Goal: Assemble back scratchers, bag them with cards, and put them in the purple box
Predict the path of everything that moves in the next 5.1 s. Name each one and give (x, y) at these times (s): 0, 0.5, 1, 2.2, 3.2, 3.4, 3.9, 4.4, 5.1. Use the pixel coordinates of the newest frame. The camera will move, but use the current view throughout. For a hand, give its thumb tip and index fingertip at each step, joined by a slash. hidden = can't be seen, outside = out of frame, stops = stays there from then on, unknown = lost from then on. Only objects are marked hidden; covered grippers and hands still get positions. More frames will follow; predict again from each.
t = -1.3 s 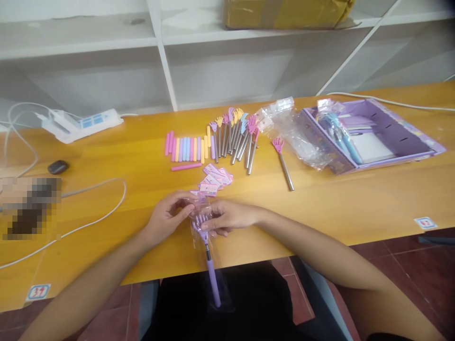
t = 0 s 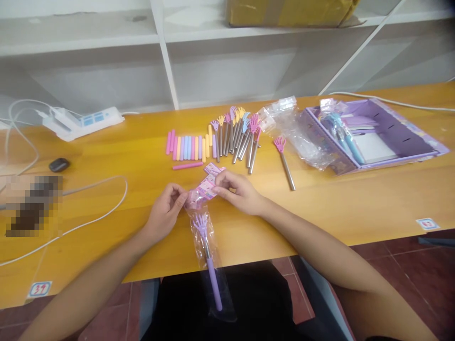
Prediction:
small pink label card: (208, 189) (203, 187) (205, 186) (201, 189) (201, 200) (202, 201) (201, 202) (201, 200) (197, 197)
left hand: (186, 193)/(184, 197) (192, 200)/(195, 198) (187, 199)/(197, 191) (179, 197)/(196, 186) (180, 198)/(198, 186) (179, 198)/(197, 186) (180, 198)/(198, 186) (182, 196)/(195, 181) (196, 201)/(198, 191)
right hand: (213, 189)/(218, 190) (211, 191)/(214, 191) (212, 186)/(212, 187) (213, 188)/(206, 185) (213, 197)/(203, 194) (211, 200)/(200, 194) (211, 201)/(199, 198) (213, 195)/(202, 192) (214, 200)/(199, 192)

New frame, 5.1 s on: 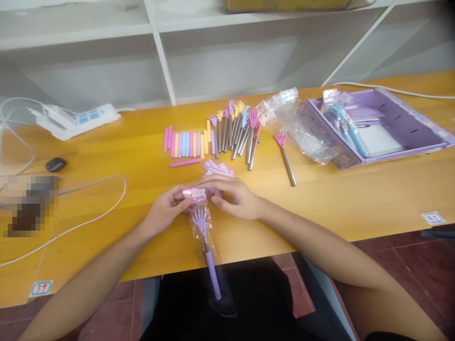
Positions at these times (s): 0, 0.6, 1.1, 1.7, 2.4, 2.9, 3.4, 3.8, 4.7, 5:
purple back scratcher in clear bag: (208, 251) (209, 251) (209, 252) (209, 254) (210, 255) (209, 254) (205, 250) (203, 250) (426, 74) (396, 92)
small pink label card: (195, 195) (195, 194) (194, 195) (194, 196) (195, 198) (196, 197) (190, 194) (190, 192) outside (429, 35)
left hand: (194, 199)/(196, 189) (192, 200)/(191, 200) (195, 199)/(188, 189) (195, 201)/(191, 191) (195, 202)/(191, 192) (193, 199)/(190, 192) (186, 193)/(186, 188) (183, 194)/(183, 185) (178, 191)/(184, 181) (180, 192)/(188, 183)
right hand: (212, 197)/(196, 190) (214, 197)/(203, 203) (213, 204)/(199, 206) (216, 199)/(204, 204) (218, 197)/(208, 202) (218, 193)/(209, 198) (219, 194)/(209, 194) (202, 239)/(200, 234) (419, 76)/(408, 74) unknown

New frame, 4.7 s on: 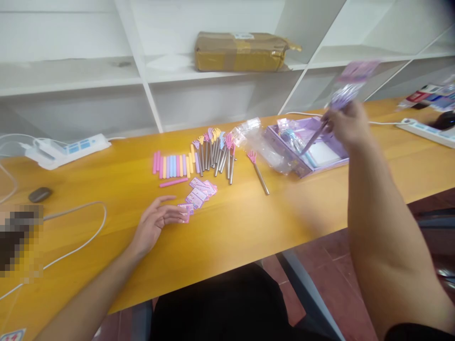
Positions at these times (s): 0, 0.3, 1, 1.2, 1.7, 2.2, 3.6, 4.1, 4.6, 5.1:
purple back scratcher in clear bag: (333, 114) (321, 124) (298, 145) stops
small pink label card: (358, 71) (326, 93) (280, 123) stops
metal scratcher rod with pink claw: (259, 174) (259, 174) (259, 174) (259, 174) (262, 174) (262, 174) (230, 171) stops
pink handle sleeve: (154, 163) (154, 163) (154, 163) (154, 163) (154, 163) (153, 163) (192, 186) stops
left hand: (169, 209)/(175, 200) (171, 210)/(178, 202) (171, 211)/(175, 211) (169, 209)/(171, 209) (154, 193)/(156, 191) (152, 172)/(147, 166) (186, 192)/(192, 186) (187, 192)/(195, 187) (187, 193)/(192, 189) (186, 192)/(194, 185)

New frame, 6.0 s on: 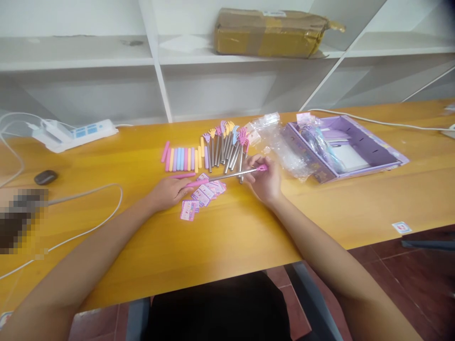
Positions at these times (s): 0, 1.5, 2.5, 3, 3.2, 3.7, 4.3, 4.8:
metal scratcher rod with pink claw: (240, 173) (237, 177) (235, 179) (234, 180) stops
right hand: (266, 154)/(253, 167) (262, 158)/(248, 170) (257, 161)/(244, 173) (254, 163)/(241, 174) (254, 163)/(241, 175) (252, 164)/(238, 176) (250, 165)/(236, 177) (249, 166)/(234, 178)

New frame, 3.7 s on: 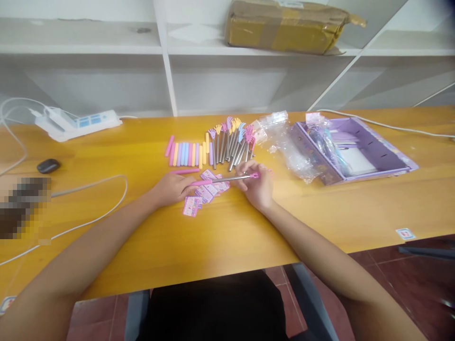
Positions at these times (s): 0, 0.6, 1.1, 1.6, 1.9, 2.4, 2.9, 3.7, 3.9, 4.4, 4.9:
left hand: (196, 187)/(201, 182) (196, 187)/(202, 182) (197, 187)/(203, 183) (196, 188)/(198, 185) (197, 188)/(199, 185) (197, 189)/(198, 186) (198, 192)/(197, 188) stops
right hand: (259, 161)/(244, 173) (258, 162)/(242, 174) (257, 163)/(240, 175) (253, 165)/(238, 176) (253, 164)/(238, 176) (251, 166)/(236, 178) (251, 166)/(234, 179) (249, 168)/(232, 182) stops

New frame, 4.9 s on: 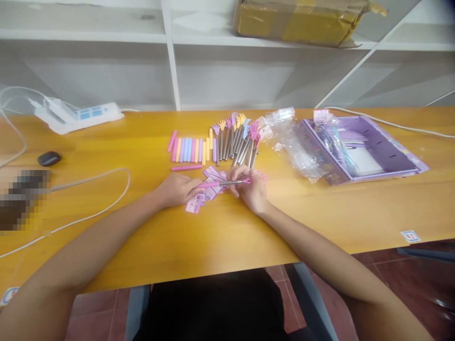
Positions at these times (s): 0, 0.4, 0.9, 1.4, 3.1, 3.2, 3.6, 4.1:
metal scratcher rod with pink claw: (238, 182) (240, 182) (245, 186) (245, 199) (381, 242) (380, 237) (281, 194) (239, 200)
pink handle sleeve: (207, 185) (207, 186) (211, 190) (216, 212) (222, 231) (221, 231) (220, 219) (215, 213)
left hand: (202, 190)/(198, 187) (201, 190)/(197, 188) (206, 195)/(201, 195) (225, 213)/(221, 215) (230, 235)/(222, 241) (230, 235)/(221, 241) (230, 221)/(218, 229) (228, 212)/(214, 221)
right hand: (255, 167)/(234, 181) (254, 167)/(235, 182) (259, 170)/(233, 183) (254, 178)/(228, 190) unknown

